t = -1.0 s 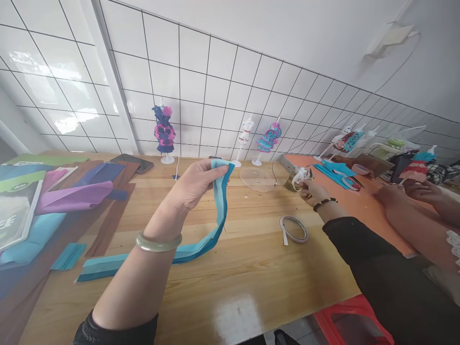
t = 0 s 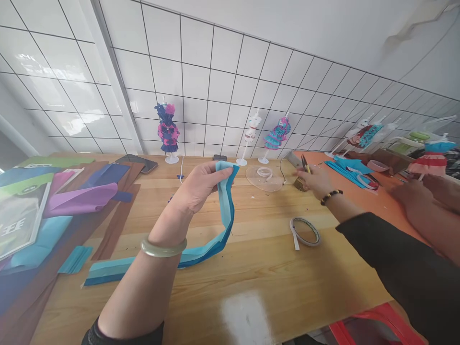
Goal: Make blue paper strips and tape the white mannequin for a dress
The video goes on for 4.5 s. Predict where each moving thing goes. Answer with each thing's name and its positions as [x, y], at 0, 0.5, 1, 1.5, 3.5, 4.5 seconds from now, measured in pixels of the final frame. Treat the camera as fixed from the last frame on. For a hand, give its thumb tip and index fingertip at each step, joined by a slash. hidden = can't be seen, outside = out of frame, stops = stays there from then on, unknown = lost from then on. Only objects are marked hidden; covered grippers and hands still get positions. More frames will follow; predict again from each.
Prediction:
long two-tone blue paper strip: [201, 253] [206, 255] [205, 256] [221, 252] [245, 215] [228, 210]
yellow and black thread snips: hidden [303, 224] [299, 208] [303, 180] [315, 158] [279, 198]
thin white tape roll: [305, 231] [301, 231] [310, 210] [301, 209] stops
left hand: [234, 169]/[236, 175] [239, 172]/[240, 177] [238, 171]/[240, 176] [271, 194]/[271, 179] [265, 201]/[265, 207] [250, 188]/[252, 191]

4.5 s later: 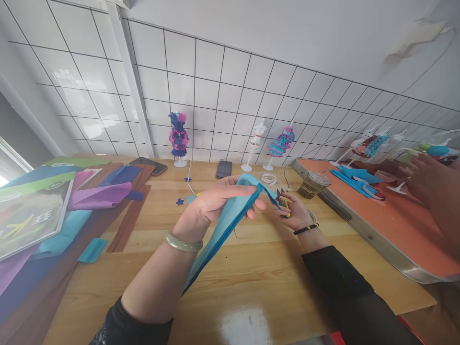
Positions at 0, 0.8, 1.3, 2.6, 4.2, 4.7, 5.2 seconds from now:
long two-tone blue paper strip: [234, 211] [205, 169] [203, 175] [185, 203] [188, 209] [200, 207] [200, 210]
yellow and black thread snips: [282, 203] [239, 211] [246, 214] stops
left hand: [256, 188]/[257, 192] [216, 168]/[213, 155] [212, 171]/[207, 159] [154, 159]/[158, 158] [155, 165]/[159, 166] [171, 169]/[169, 169] [211, 214]/[212, 226]
right hand: [280, 194]/[278, 198] [236, 215]/[234, 208] [219, 234]/[217, 226] [226, 239]/[220, 229] [230, 255]/[226, 250] [229, 244]/[224, 238] [227, 251]/[215, 237]

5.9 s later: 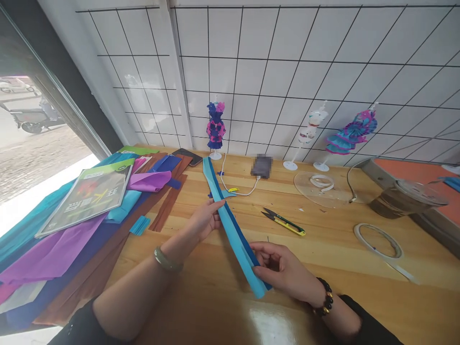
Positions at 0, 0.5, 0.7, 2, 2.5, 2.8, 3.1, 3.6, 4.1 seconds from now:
long two-tone blue paper strip: [224, 213] [221, 217] [221, 218] [223, 198] [224, 199] [214, 192] [218, 192] [204, 189] [205, 191]
yellow and black thread snips: [285, 222] [285, 222] [285, 222] [285, 222] [285, 222] [285, 222] [285, 222] [278, 218] [278, 216]
short brown paper strip: [166, 208] [166, 208] [166, 208] [166, 208] [166, 208] [166, 208] [166, 208] [166, 208] [177, 203]
left hand: [226, 202]/[227, 203] [223, 206]/[227, 206] [224, 205]/[225, 203] [228, 206]/[231, 200] [236, 214]/[239, 209] [233, 206]/[235, 206] [242, 217]/[242, 214] [233, 207]/[233, 202] [234, 208]/[232, 199]
right hand: [251, 271]/[242, 252] [246, 277]/[237, 264] [246, 278]/[237, 266] [250, 252]/[250, 234] [250, 252]/[250, 229] [249, 250]/[250, 229] [251, 248]/[252, 228] [274, 228]/[272, 217] [284, 222]/[278, 215]

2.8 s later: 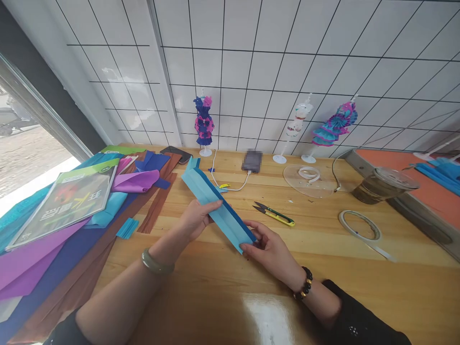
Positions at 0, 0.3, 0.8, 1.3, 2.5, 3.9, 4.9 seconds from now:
long two-tone blue paper strip: [203, 190] [207, 189] [193, 187] [194, 188] [203, 199] [204, 206] [206, 213]
yellow and black thread snips: [275, 215] [275, 215] [268, 211] [268, 209] [266, 229] [254, 240] [256, 242]
short brown paper strip: [153, 211] [153, 211] [153, 211] [165, 203] [204, 178] [210, 180] [210, 180]
left hand: [223, 202]/[225, 202] [232, 213]/[232, 210] [223, 203]/[223, 199] [224, 204]/[222, 195] [239, 215]/[239, 204] [237, 212]/[233, 199] [239, 215]/[228, 197]
right hand: [241, 245]/[241, 224] [242, 243]/[244, 222] [264, 221]/[262, 210] [274, 214]/[268, 208] [251, 222]/[253, 226] [260, 223]/[248, 238] [261, 222]/[251, 238]

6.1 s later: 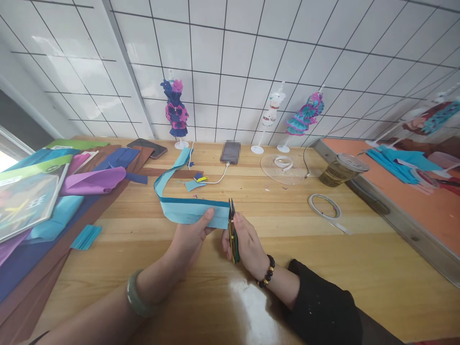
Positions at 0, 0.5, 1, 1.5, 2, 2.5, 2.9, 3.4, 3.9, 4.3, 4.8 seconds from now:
long two-tone blue paper strip: [176, 209] [176, 207] [173, 205] [164, 197] [164, 196] [165, 196] [165, 196] [165, 196] [164, 195] [164, 195] [177, 191]
yellow and black thread snips: [233, 234] [233, 234] [236, 231] [238, 231] [238, 230] [237, 232] [237, 233] [237, 234] [239, 235] [242, 225] [240, 212]
left hand: [213, 209]/[203, 191] [213, 209]/[203, 191] [210, 208]/[205, 191] [200, 204]/[207, 202] [204, 208]/[215, 205] [203, 209]/[215, 205] [204, 209]/[213, 206] [204, 210]/[212, 209] [203, 208]/[211, 206] [204, 208]/[211, 208] [218, 221]/[219, 209]
right hand: [236, 215]/[228, 235] [236, 215]/[228, 235] [240, 212]/[226, 220] [239, 209]/[220, 224] [236, 210]/[227, 232] [234, 212]/[225, 235] [232, 214]/[224, 238] [231, 215]/[223, 240] [233, 215]/[224, 242] [241, 208]/[231, 227] [226, 224]/[233, 221]

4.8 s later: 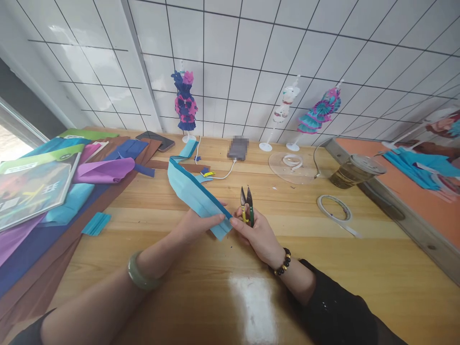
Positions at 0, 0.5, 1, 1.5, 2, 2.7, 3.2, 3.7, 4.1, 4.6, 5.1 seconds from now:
long two-tone blue paper strip: [184, 184] [186, 182] [178, 174] [171, 179] [173, 180] [171, 180] [169, 184] [174, 190] [179, 192] [177, 192] [174, 189]
yellow and black thread snips: [247, 208] [248, 209] [241, 209] [236, 216] [236, 224] [239, 219] [236, 212] [229, 228] [231, 232] [228, 233] [227, 230]
left hand: [224, 215]/[225, 204] [228, 218]/[228, 210] [220, 207]/[221, 210] [219, 205]/[219, 204] [222, 207]/[220, 205] [219, 206]/[215, 203] [218, 204]/[218, 202] [228, 217]/[227, 213] [233, 220]/[233, 212] [230, 220]/[231, 215] [229, 217]/[227, 215]
right hand: [233, 219]/[239, 217] [232, 217]/[238, 216] [242, 209]/[231, 208] [239, 212]/[229, 218] [237, 215]/[229, 225] [239, 213]/[232, 220] [235, 216]/[233, 210] [231, 219]/[235, 211] [237, 213]/[234, 210] [237, 211]/[235, 213] [244, 202]/[244, 205]

